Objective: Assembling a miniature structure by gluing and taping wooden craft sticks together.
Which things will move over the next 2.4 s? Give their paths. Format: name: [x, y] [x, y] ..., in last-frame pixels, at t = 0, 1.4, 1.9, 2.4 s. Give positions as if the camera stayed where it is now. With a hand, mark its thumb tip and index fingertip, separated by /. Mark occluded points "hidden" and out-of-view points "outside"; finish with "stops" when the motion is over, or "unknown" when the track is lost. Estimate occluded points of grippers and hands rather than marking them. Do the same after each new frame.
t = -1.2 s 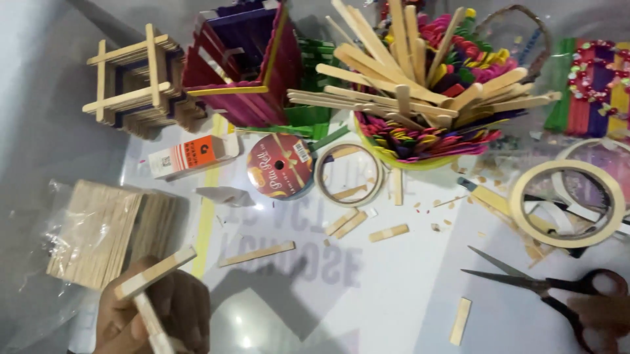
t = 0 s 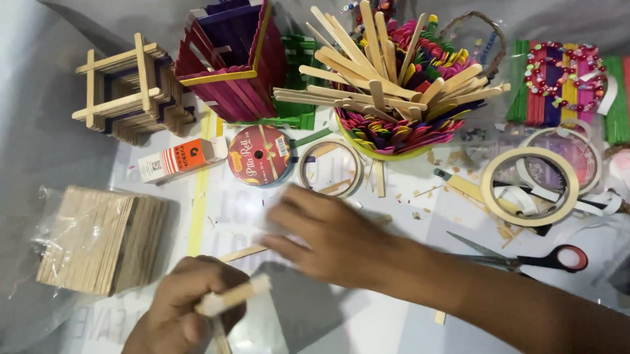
wooden craft stick panel structure: [224, 317] [353, 283] [372, 293] [372, 293]
small white glue bottle: hidden [491, 247] [479, 267] [503, 264]
left hand: [191, 324]/[223, 323] [391, 234]/[377, 234] [473, 260]/[445, 244] [448, 236]/[399, 226]
right hand: [262, 240]/[267, 231] [479, 256]/[483, 237] [464, 284]/[469, 250] [501, 269]/[491, 260]

